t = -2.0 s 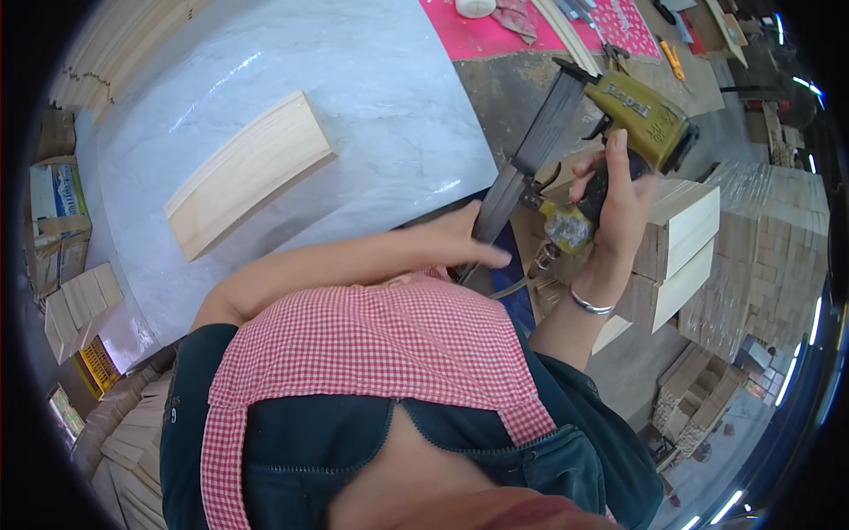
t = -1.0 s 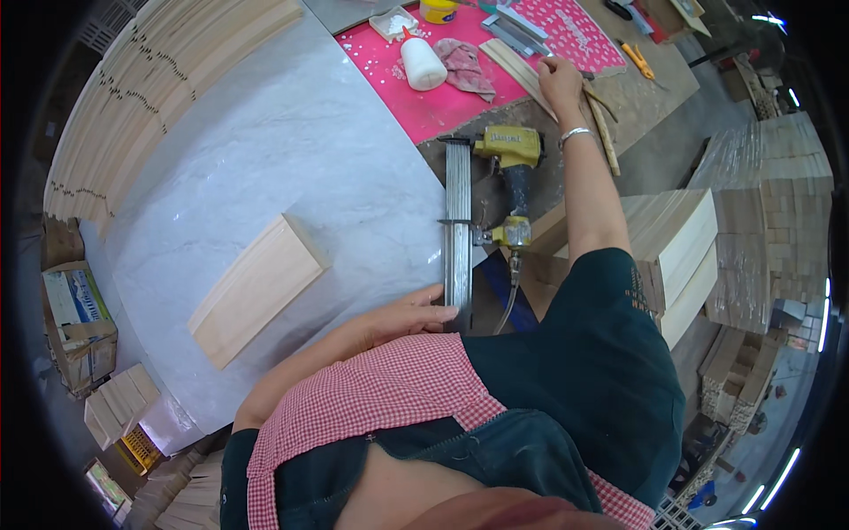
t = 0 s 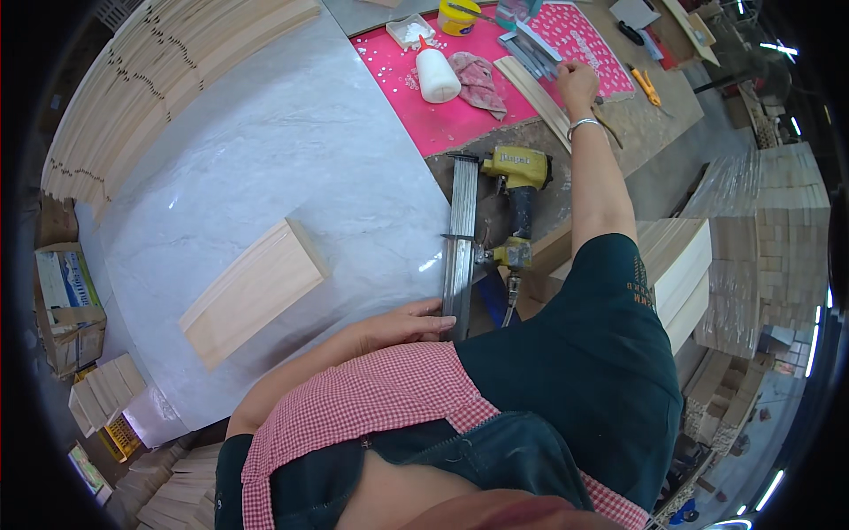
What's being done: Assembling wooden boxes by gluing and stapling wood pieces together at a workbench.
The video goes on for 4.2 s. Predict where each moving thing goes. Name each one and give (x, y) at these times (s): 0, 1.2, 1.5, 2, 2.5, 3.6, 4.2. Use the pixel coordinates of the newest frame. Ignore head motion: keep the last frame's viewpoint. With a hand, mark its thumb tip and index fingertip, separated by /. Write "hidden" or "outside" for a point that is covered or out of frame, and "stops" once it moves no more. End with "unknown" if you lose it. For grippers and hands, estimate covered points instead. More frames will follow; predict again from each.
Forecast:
yellow pneumatic nail gun: (501, 208) (494, 211) (498, 205) (492, 208) (495, 195) (495, 227) (441, 269)
silver strip of nails: (540, 44) (513, 120) (482, 196) (471, 189) (465, 184) hidden hidden
left hand: (453, 314)/(455, 316) (456, 330)/(460, 325) (463, 340)/(461, 335) (461, 346)/(464, 335) (457, 345)/(459, 332) (432, 347)/(430, 331) (392, 352)/(390, 351)
right hand: (562, 69)/(562, 72) (528, 138)/(525, 125) (491, 217)/(489, 198) (479, 208)/(480, 191) (462, 214)/(463, 207) (516, 217)/(515, 223) (454, 316)/(472, 290)

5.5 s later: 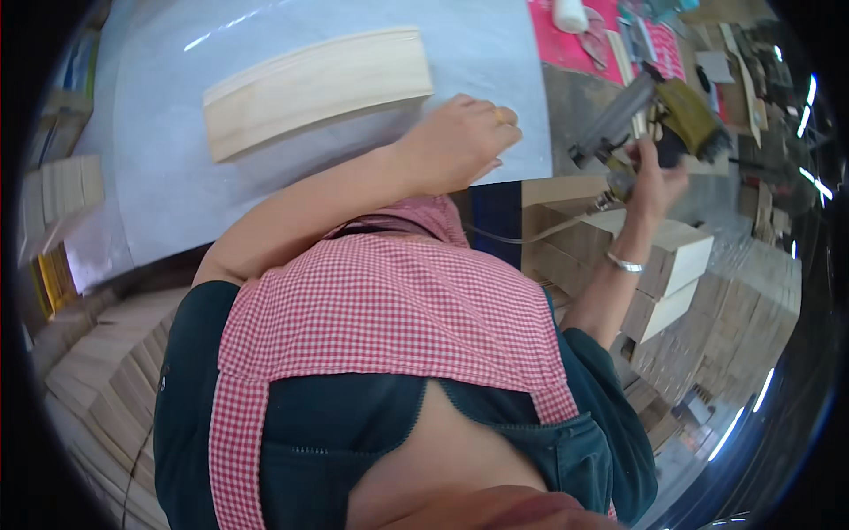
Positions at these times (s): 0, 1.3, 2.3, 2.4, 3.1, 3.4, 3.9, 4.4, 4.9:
yellow pneumatic nail gun: (650, 126) (517, 97) (491, 33) (489, 32) (488, 22) (522, 35) (487, 90) (476, 87) (373, 131)
rectangular wooden box: (318, 90) (311, 98) (311, 100) (311, 100) (307, 100) (316, 92) (329, 70) (342, 71) (348, 69)
left hand: (485, 154)/(506, 128) (388, 104)/(371, 35) (383, 100)/(365, 39) (383, 98)/(365, 39) (376, 110)/(365, 35) (254, 146)/(238, 69) (319, 113)/(289, 57) (319, 129)/(291, 75) (304, 142)/(286, 75)
right hand: (642, 130)/(648, 130) (496, 110)/(509, 114) (471, 32)/(494, 48) (470, 30)/(493, 47) (472, 24)/(495, 37) (507, 40)/(526, 52) (469, 98)/(489, 100) (455, 104)/(478, 104) (355, 164)/(375, 137)

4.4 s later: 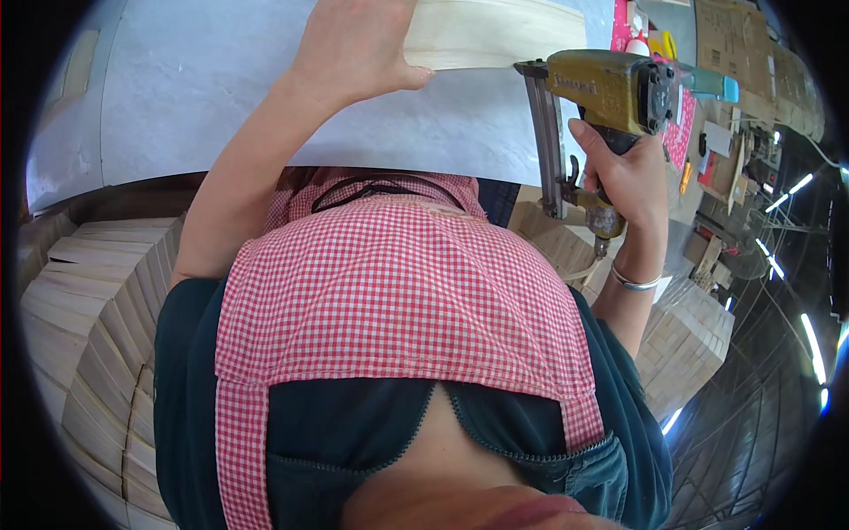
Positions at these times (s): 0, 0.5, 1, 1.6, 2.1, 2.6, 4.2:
yellow pneumatic nail gun: (594, 123) (523, 130) (509, 109) (490, 83) (489, 73) (502, 6) (602, 35)
rectangular wooden box: (464, 33) (470, 35) (462, 31) (440, 18) (436, 12) (450, 29) (481, 30)
left hand: (416, 79)/(401, 6) (384, 83)/(388, 3) (395, 88)/(416, 6) (403, 75)/outside (404, 70)/outside (400, 3)/outside (473, 66)/(484, 3)
right hand: (575, 130)/(584, 135) (496, 150)/(517, 132) unknown

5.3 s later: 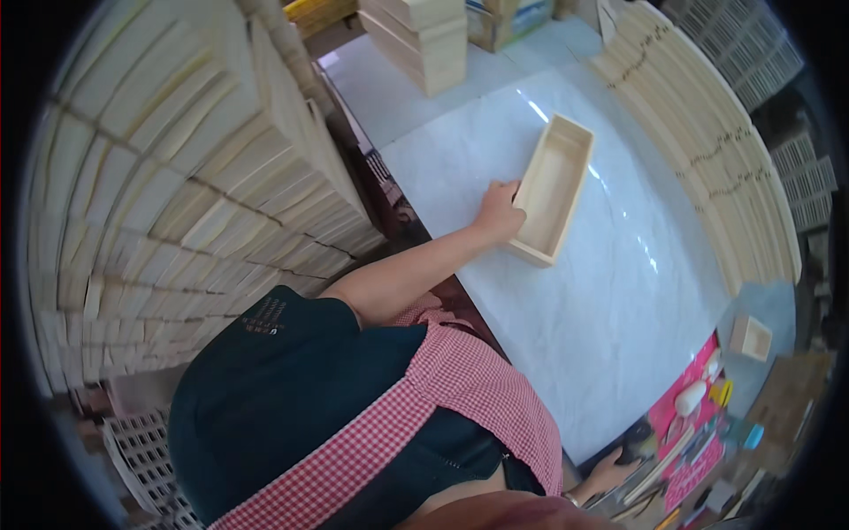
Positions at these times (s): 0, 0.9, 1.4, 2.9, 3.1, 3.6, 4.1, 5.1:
rectangular wooden box: (550, 189) (463, 43) outside stops
pale grooved wooden plank: hidden hidden hidden (692, 169) (692, 169) (676, 165) (679, 170) (584, 266)
left hand: (513, 215)/(520, 188) outside (402, 45)/(399, 39) (522, 116)/(535, 102) (557, 169)/(572, 158) (574, 138)/(578, 127) (588, 124)/(602, 106) (526, 183)/(553, 173)
right hand: (622, 456)/(641, 460) (658, 416)/(671, 419) (652, 387)/(666, 385) (681, 294)/(696, 284) (710, 258)/(724, 253) (735, 280)/(726, 301) (716, 260)/(729, 256) (619, 369)/(635, 350)

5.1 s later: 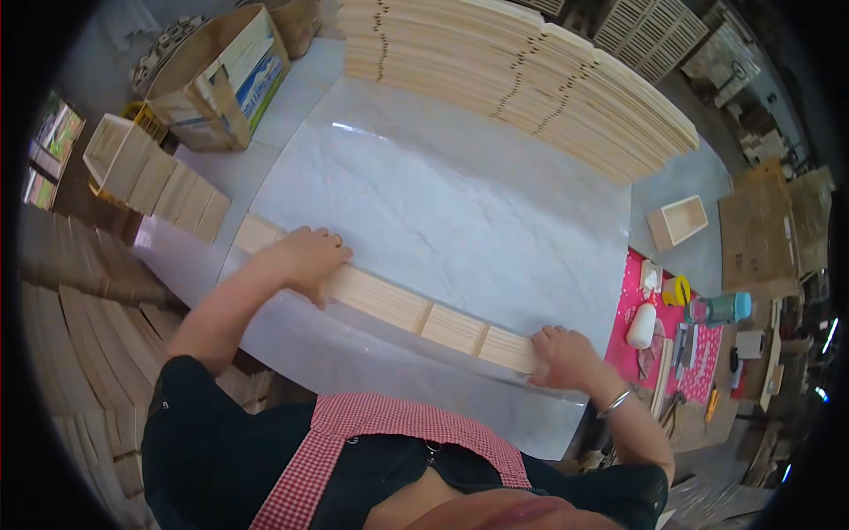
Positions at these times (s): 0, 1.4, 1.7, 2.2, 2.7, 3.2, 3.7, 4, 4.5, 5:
yellow pneumatic nail gun: (604, 444) (604, 444) (604, 444) (604, 444) (604, 444) (604, 444) (604, 444) (604, 444) (604, 444) (610, 416)
pale grooved wooden plank: (424, 317) (424, 320) (421, 309) (436, 262) (439, 267) (428, 273) (419, 304) (399, 355) (383, 386) (391, 336)
left hand: (327, 273)/(347, 242) (326, 252)/(328, 229) (310, 271)/(331, 236) (332, 246)/(338, 230) (380, 398)/(382, 359) (324, 244)/(331, 224) (311, 286)/(320, 252) (295, 333)/(305, 300) (293, 359)/(289, 330) (303, 337)/(298, 310)
right hand: (539, 366)/(544, 339) (544, 337)/(554, 303) (532, 361)/(539, 325) (544, 324)/(549, 291) (546, 318)/(551, 286) (547, 321)/(550, 291) (533, 353)/(539, 323) (520, 399)/(525, 370) (500, 420)/(517, 401) (597, 416)/(614, 409)

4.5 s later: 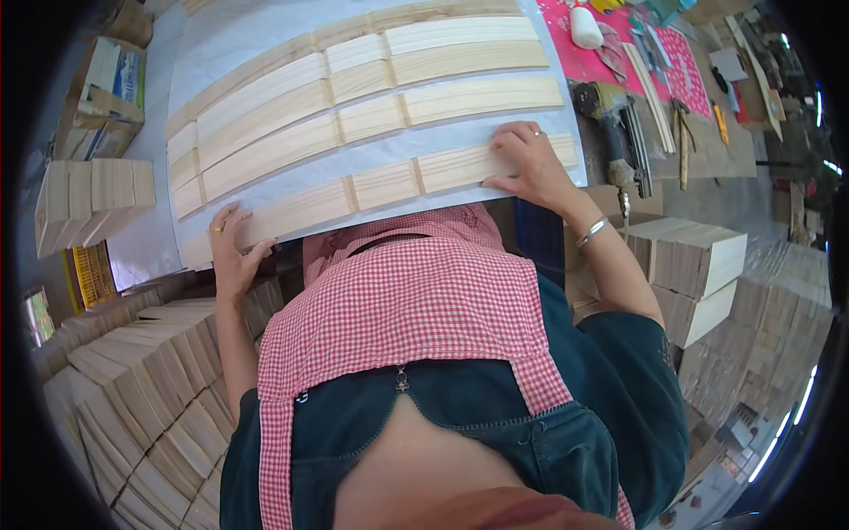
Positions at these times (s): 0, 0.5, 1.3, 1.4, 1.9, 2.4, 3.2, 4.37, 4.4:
darker grooved wooden plank: (314, 41) (314, 41) (332, 33) (344, 26) (354, 23) (354, 23) (354, 23) (349, 35) (348, 37)
whitish grooved wooden plank: (322, 65) (322, 65) (322, 65) (322, 65) (322, 65) (322, 65) (322, 65) (355, 63) (354, 64)
pale grooved wooden plank: (338, 127) (334, 121) (351, 110) (351, 110) (351, 110) (351, 110) (367, 110) (368, 123) (368, 123)
pale grooved wooden plank: (350, 193) (342, 155) (354, 161) (365, 157) (381, 135) (372, 146) (370, 150) (376, 157) (376, 157)
left hand: (265, 234)/(246, 208) (262, 206)/(243, 183) (361, 177)/(351, 125) (374, 175)/(364, 123) (297, 144)/(273, 108) (214, 177)/(192, 187) (203, 158)/(187, 168) (200, 107)/(188, 114) (200, 107)/(187, 115)
right hand: (493, 168)/(494, 135) (601, 137)/(614, 123) (386, 33)/(389, 18) (399, 34)/(400, 17) (519, 45)/(523, 27) (581, 114)/(586, 106) (566, 76)/(573, 75) (549, 27)/(555, 30) (549, 26)/(556, 31)

